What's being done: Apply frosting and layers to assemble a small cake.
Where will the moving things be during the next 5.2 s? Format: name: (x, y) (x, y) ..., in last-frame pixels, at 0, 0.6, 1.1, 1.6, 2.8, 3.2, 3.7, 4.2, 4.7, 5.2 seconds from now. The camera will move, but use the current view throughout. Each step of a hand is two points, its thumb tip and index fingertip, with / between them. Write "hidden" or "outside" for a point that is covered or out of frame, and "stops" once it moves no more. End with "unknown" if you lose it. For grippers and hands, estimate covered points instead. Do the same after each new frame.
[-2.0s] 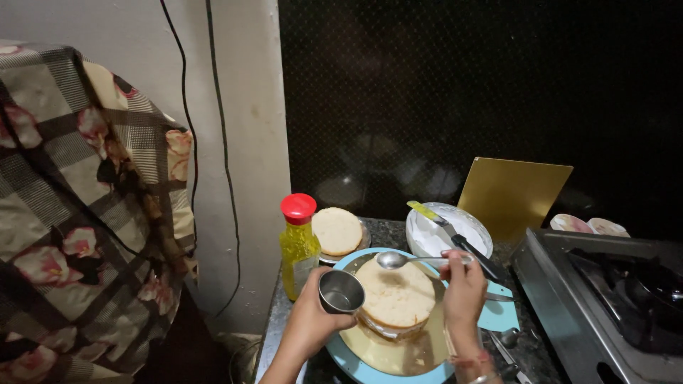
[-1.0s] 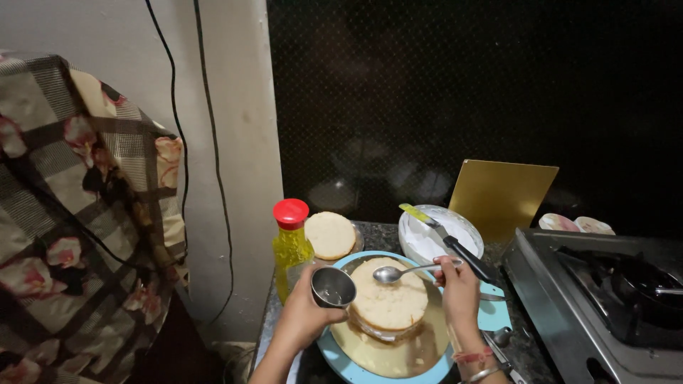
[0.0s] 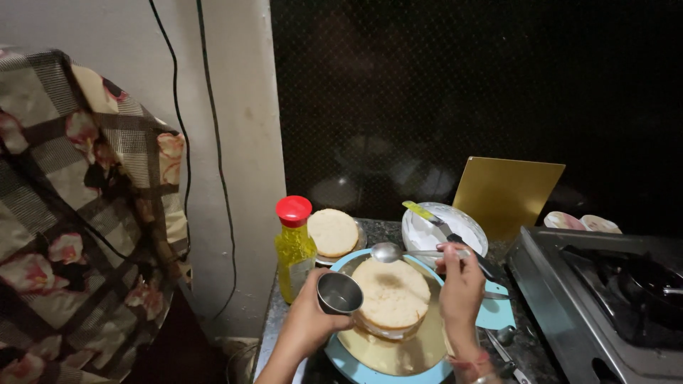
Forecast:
metal spoon: (414, 253) (374, 278) (415, 268) (402, 261) (388, 276) (418, 269) (401, 260) (407, 255) (374, 286) (408, 271)
right hand: (450, 249)/(441, 248) (416, 260)/(406, 264) (449, 260)/(441, 261) (431, 253)/(424, 254) (430, 260)/(420, 263) (452, 261)/(442, 261) (432, 252)/(424, 254) (433, 251)/(428, 250) (385, 269)/(380, 278) (444, 259)/(434, 259)

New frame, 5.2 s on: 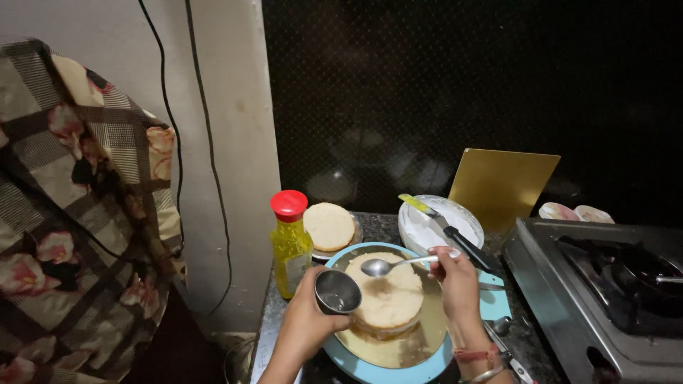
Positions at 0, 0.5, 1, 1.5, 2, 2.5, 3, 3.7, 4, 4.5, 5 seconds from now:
metal spoon: (404, 262) (407, 255) (411, 251) (373, 282) (412, 266) (411, 254) (408, 247) (371, 278) (412, 259) (413, 252) (418, 245)
right hand: (441, 250)/(431, 251) (439, 248)/(431, 250) (441, 244)/(433, 245) (387, 264)/(379, 273) (447, 254)/(437, 256) (442, 247)/(433, 249) (439, 239)/(431, 243) (408, 254)/(398, 260) (448, 247)/(438, 250) (442, 245)/(435, 247) (445, 234)/(439, 236)

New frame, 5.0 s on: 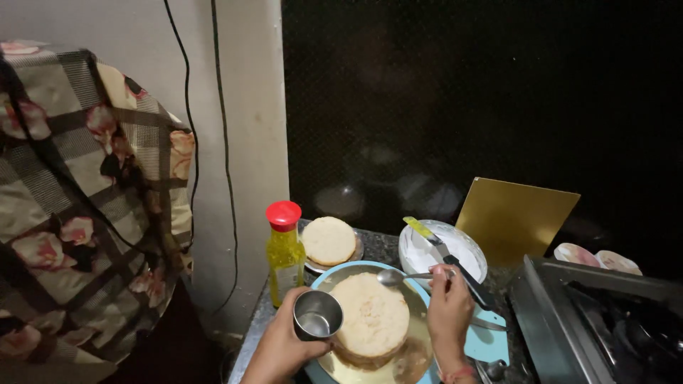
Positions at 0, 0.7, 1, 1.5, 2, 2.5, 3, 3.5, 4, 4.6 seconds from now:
metal spoon: (412, 276) (352, 304) (354, 305) (397, 288) (416, 282) (415, 275) (348, 301) (396, 292) (430, 298) (414, 273)
right hand: (441, 269)/(435, 270) (372, 285)/(363, 292) (373, 285)/(366, 292) (441, 276)/(429, 277) (451, 278)/(442, 280) (441, 274)/(437, 270) (363, 285)/(357, 289) (438, 282)/(429, 282) (467, 291)/(458, 292) (444, 267)/(437, 268)

